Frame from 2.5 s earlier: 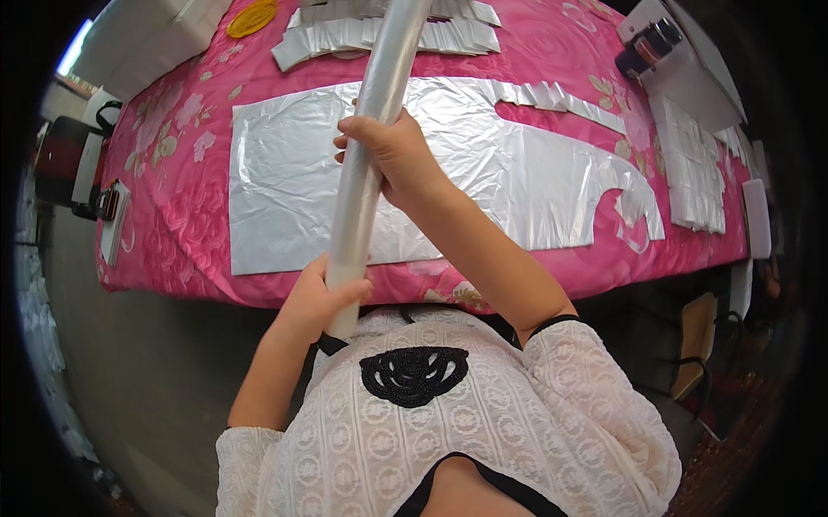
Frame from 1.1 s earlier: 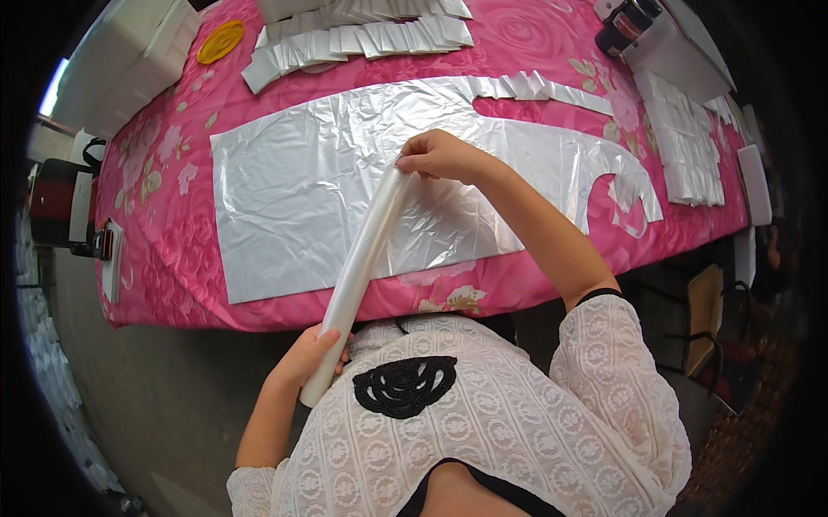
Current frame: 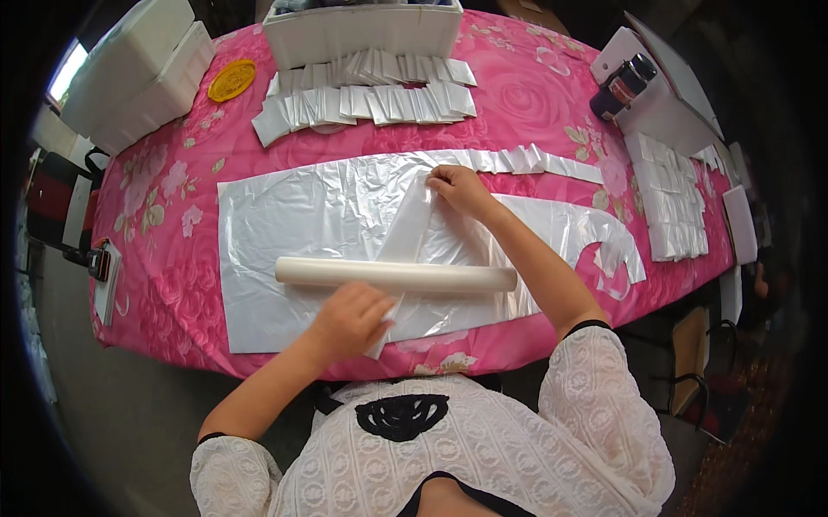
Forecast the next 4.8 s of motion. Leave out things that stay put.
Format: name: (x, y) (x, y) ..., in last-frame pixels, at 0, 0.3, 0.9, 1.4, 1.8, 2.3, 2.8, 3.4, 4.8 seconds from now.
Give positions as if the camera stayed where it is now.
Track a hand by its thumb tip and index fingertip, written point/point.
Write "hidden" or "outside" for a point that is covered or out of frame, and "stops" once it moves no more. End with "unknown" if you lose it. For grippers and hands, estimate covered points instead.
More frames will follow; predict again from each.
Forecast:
long white roller tube: (396, 275) (396, 275) (502, 204) (417, 263) (404, 191) stops
folded white plastic apron: (400, 248) (406, 240) (405, 270) (401, 287) (403, 286) (405, 291) (405, 250) (404, 258) (407, 299)
left hand: (389, 335)/(388, 291) (400, 369)/(400, 310) (410, 380)/(415, 319) (404, 376)/(415, 333) (389, 362)/(409, 340) (392, 342)/(403, 305) (397, 284)/(387, 248) (402, 296)/(401, 260) (395, 316)/(374, 258)
right hand: (430, 183)/(429, 184) (432, 175)/(434, 168) (508, 226)/(509, 197) (446, 263)/(424, 241) (430, 209)/(406, 182) (428, 309)/(407, 292) (415, 270)/(422, 276) (421, 277)/(406, 248) (430, 304)/(430, 297)

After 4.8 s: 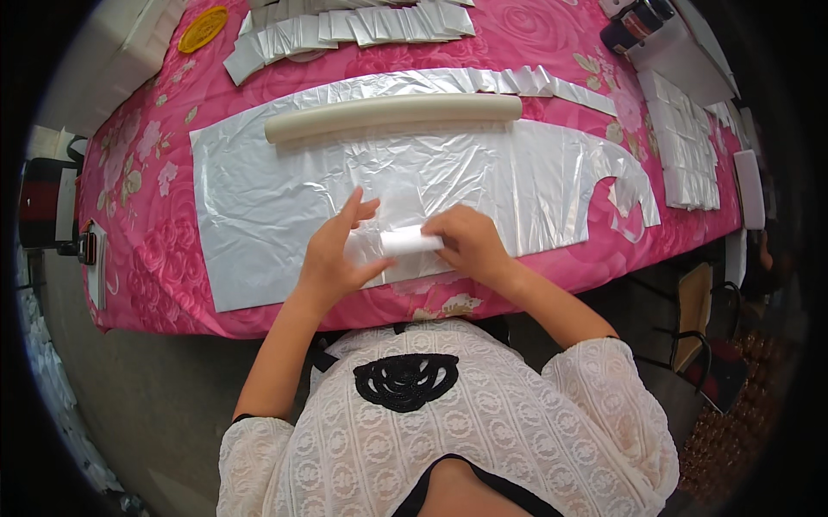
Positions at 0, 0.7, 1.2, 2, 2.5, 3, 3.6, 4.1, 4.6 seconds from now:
folded white plastic apron: (402, 234) (408, 243) (412, 251) (413, 244) (411, 223) (413, 215) (412, 215) (405, 226) (398, 211)
right hand: (428, 239)/(428, 231) (424, 162)/(423, 147) (440, 289)/(439, 275) (434, 261)/(431, 253) (428, 228)/(433, 242) (426, 230)/(431, 236) (436, 228)/(412, 204) (429, 235)/(421, 230) (414, 210)/(427, 221)

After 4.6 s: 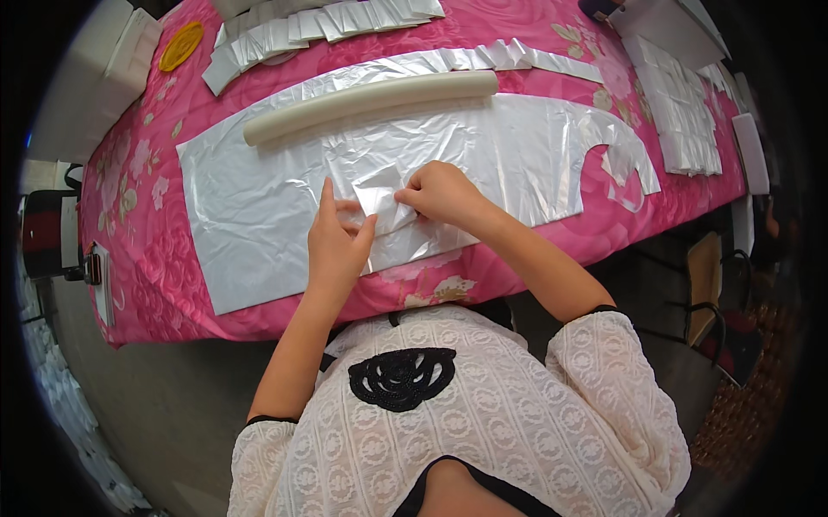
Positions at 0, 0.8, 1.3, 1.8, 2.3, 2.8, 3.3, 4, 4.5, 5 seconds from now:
long white roller tube: (370, 96) (370, 96) (370, 96) (370, 96) (370, 96) (370, 96) (357, 150) (367, 131) (385, 135) (364, 139)
folded white plastic apron: (382, 199) (392, 201) (383, 196) (388, 107) (395, 32) (427, 5) stops
left hand: (373, 222)/(333, 185) (425, 231)/(377, 171) (402, 233)/(356, 181) (324, 321)/(337, 322) (317, 274)/(304, 243) (332, 268)/(321, 234) (300, 256)/(257, 222) (230, 240)/(218, 239) (253, 285)/(238, 253) (302, 466)/(291, 456)
right hand: (398, 197)/(413, 207) (396, 196)/(414, 204) (403, 196)/(400, 169) (310, 323)/(293, 290) (414, 34)/(410, 34) (420, 51)/(425, 30) (422, 225)/(414, 165) (432, 216)/(446, 154) (433, 246)/(448, 178) (399, 209)/(393, 144)

